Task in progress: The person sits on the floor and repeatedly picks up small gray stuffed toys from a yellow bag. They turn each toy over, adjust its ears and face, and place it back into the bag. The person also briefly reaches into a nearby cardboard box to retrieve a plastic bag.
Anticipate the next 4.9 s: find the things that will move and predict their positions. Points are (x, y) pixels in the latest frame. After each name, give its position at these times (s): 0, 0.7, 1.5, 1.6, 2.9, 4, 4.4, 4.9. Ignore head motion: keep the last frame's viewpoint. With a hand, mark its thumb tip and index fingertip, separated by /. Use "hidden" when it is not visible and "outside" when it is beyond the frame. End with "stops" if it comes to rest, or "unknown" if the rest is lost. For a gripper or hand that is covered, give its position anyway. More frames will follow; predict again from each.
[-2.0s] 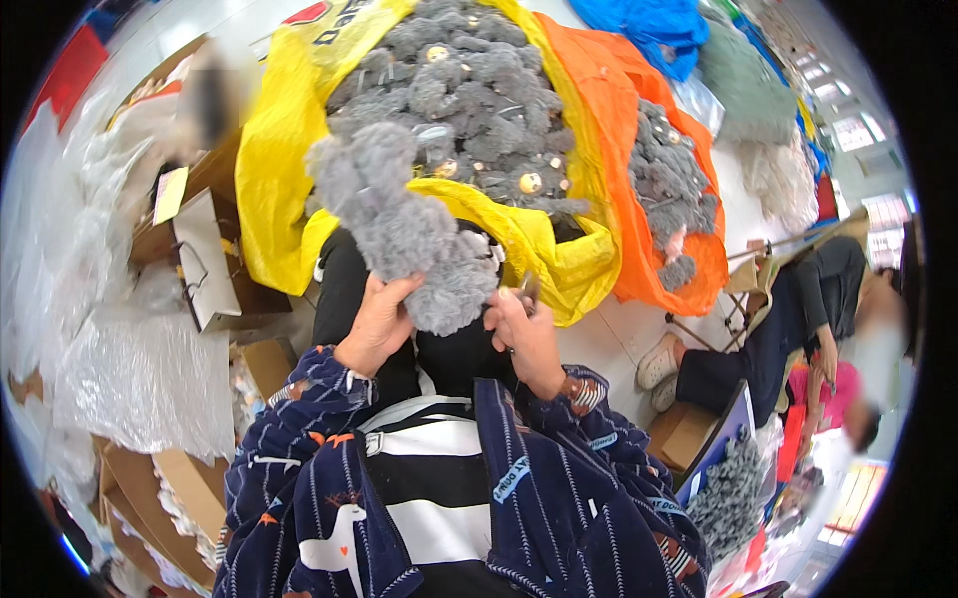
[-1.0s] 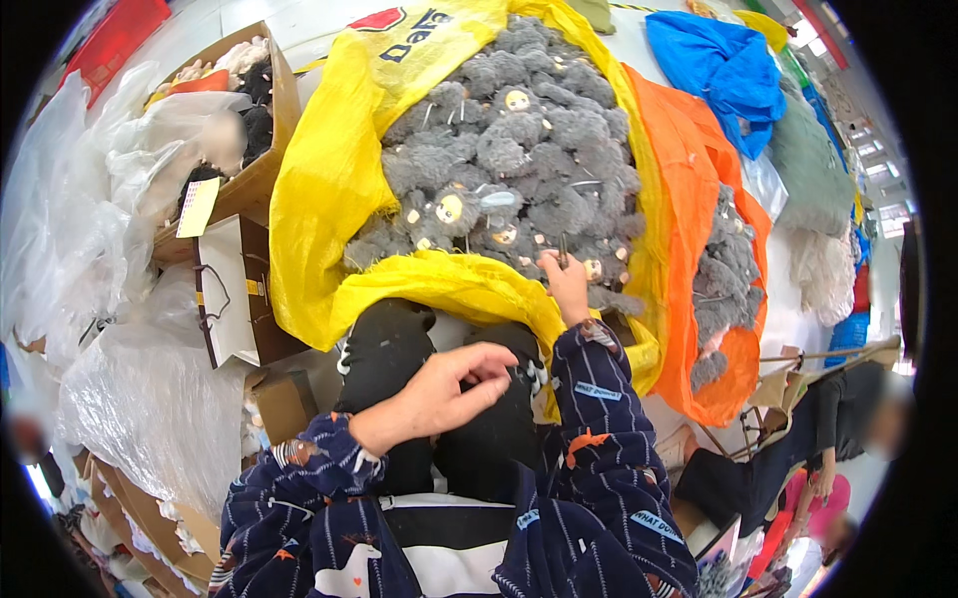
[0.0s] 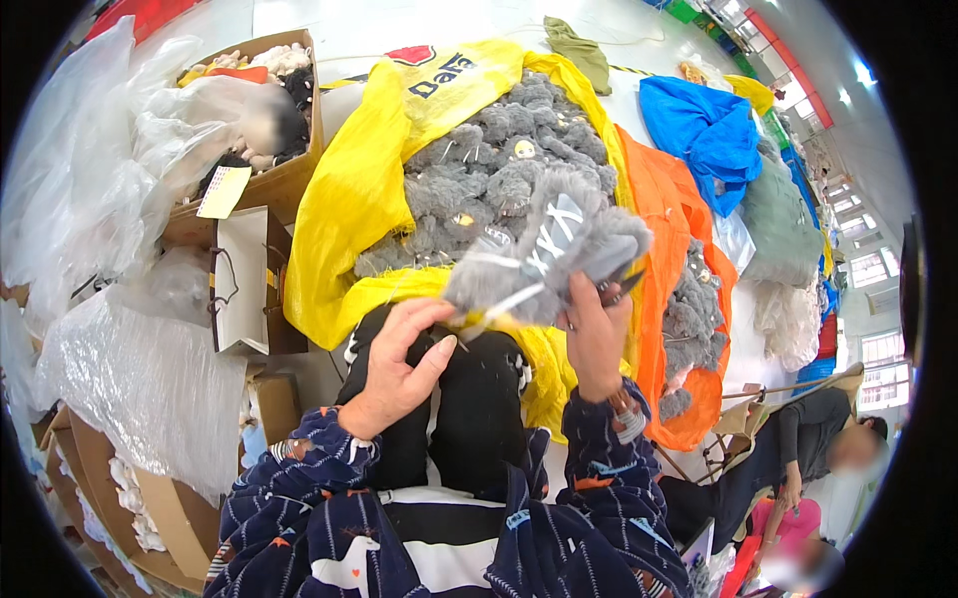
gray plush bunny doll: (542, 257) (492, 461) (474, 447) (475, 446) (499, 446) stops
small metal thread snips: (620, 289) (537, 407) (528, 396) (529, 395) hidden (519, 444) stops
left hand: (450, 347)/(452, 316) (483, 403)/(485, 389) (422, 373)/(424, 357) (400, 367)/(401, 354) (489, 456)/(479, 399) (487, 462)/(469, 401) stops
right hand: (569, 276)/(568, 275) (503, 406)/(508, 378) (495, 397)/(496, 379) (493, 398)/(495, 380) (502, 405)/(511, 398) (519, 451)/(532, 428) stops

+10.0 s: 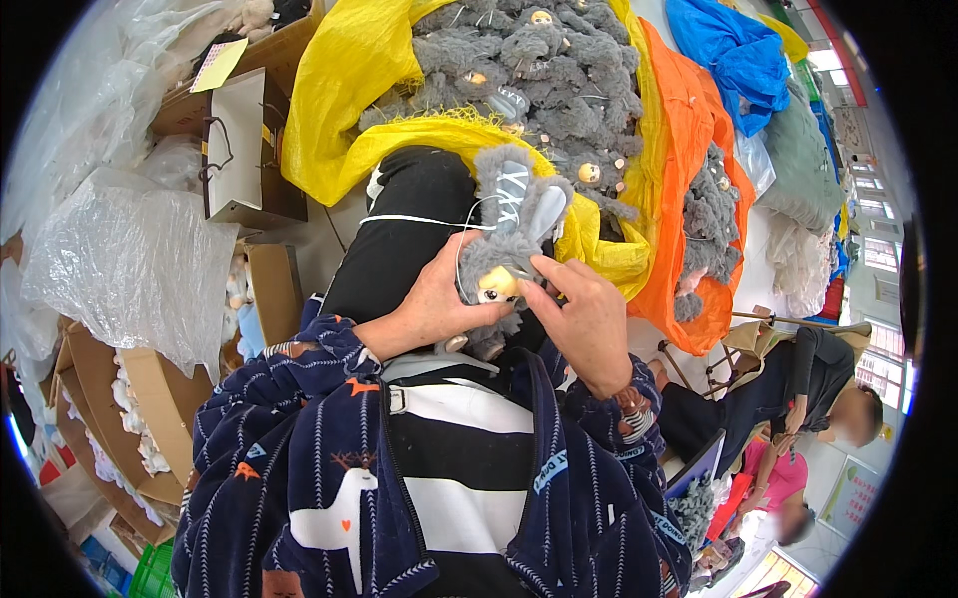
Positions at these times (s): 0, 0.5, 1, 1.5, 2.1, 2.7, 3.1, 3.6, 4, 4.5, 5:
right hand: (529, 290)/(538, 265) (507, 291)/(516, 261) (526, 295)/(537, 269) (530, 293)/(540, 267) (528, 289)/(536, 263) (517, 294)/(523, 264) (529, 293)/(539, 265) stops

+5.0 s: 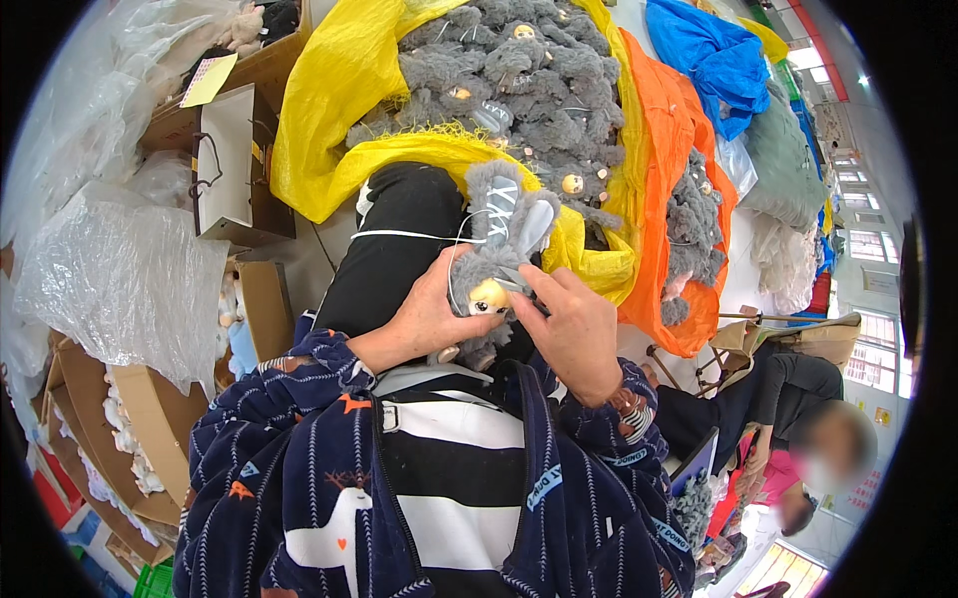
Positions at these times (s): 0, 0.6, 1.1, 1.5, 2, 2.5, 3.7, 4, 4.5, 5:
small metal thread snips: (522, 292) (521, 286) (513, 287) (521, 295) (502, 308) (509, 294) (534, 276) (549, 257) (540, 276) (539, 324)
left hand: (497, 322)/(477, 253) (495, 319)/(476, 251) (494, 316)/(477, 252) (495, 318)/(478, 251) (494, 315)/(484, 255) (494, 320)/(481, 253) (493, 322)/(479, 252) (488, 303)/(482, 256) (478, 264)/(489, 256) (468, 343)/(473, 309)
right hand: (520, 300)/(529, 277) (512, 298)/(522, 274) (509, 296)/(521, 270) (510, 301)/(523, 273) (484, 313)/(495, 282) (512, 309)/(522, 283) (523, 267)/(528, 259) (548, 263)/(544, 271) (507, 273)/(503, 258) (524, 261)/(518, 243)

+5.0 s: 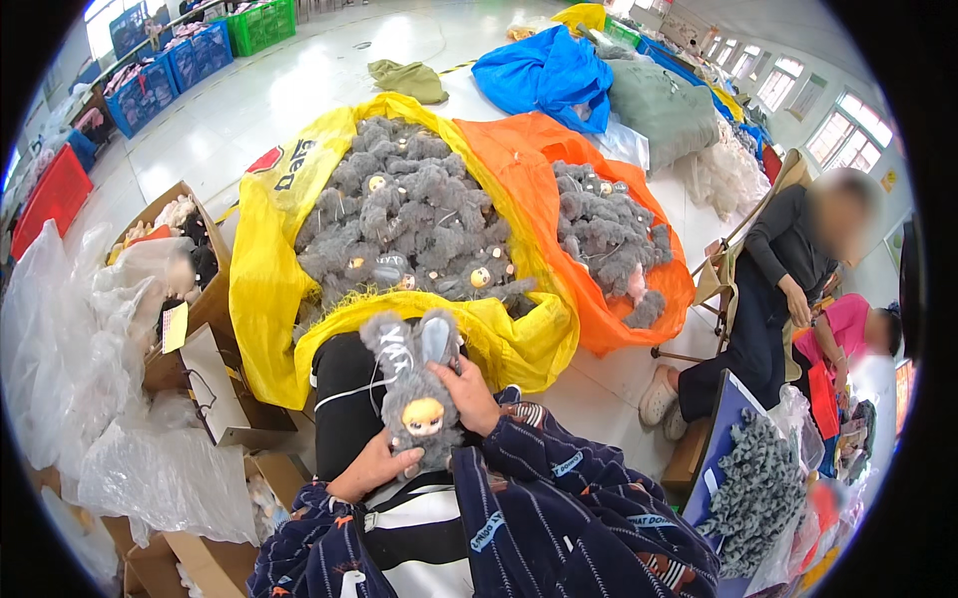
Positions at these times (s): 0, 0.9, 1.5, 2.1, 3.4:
gray plush bunny doll: (419, 393) (391, 343) (383, 352) (381, 351) (382, 328)
small metal thread snips: (435, 405) (378, 545) (434, 440) (460, 385) (441, 344)
left hand: (421, 445)/(421, 420) (404, 389)/(413, 367) (401, 396)/(411, 375) (403, 388)/(405, 368) (413, 377)/(411, 359)
right hand: (430, 366)/(424, 355) outside/(300, 563) outside (442, 392)/(442, 375) (423, 360)/(420, 357)

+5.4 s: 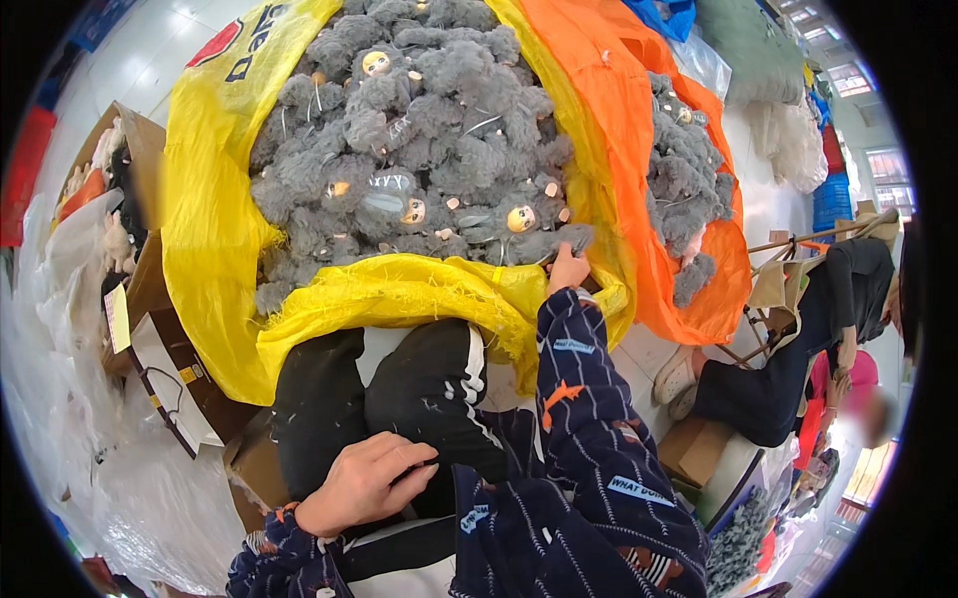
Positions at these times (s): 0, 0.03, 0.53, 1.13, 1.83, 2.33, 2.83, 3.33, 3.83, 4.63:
gray plush bunny doll: (554, 244) (554, 242) (526, 374) (399, 479) (405, 475) (414, 474) (394, 464) (421, 469) (393, 456) (409, 460)
small metal thread snips: hidden hidden (630, 458) (471, 473) (472, 457) (492, 443) (446, 475) (488, 460) (500, 477) hidden
left hand: (430, 473)/(430, 457) (431, 471)/(432, 456) (449, 474)/(415, 447) (321, 472)/(361, 427) (421, 536)/(392, 469) (412, 507)/(403, 461) (242, 487)/(229, 472) (438, 526)/(435, 486) (422, 506)/(427, 472) (433, 497)/(435, 457)
right hand: (566, 240)/(567, 241) (563, 239)/(564, 240) (567, 429)/(589, 397) (426, 480)/(430, 443) (422, 457)/(419, 428) (456, 451)/(443, 432) (418, 511)/(421, 439) (449, 488)/(450, 434) (451, 483)/(454, 449) (430, 492)/(423, 462)

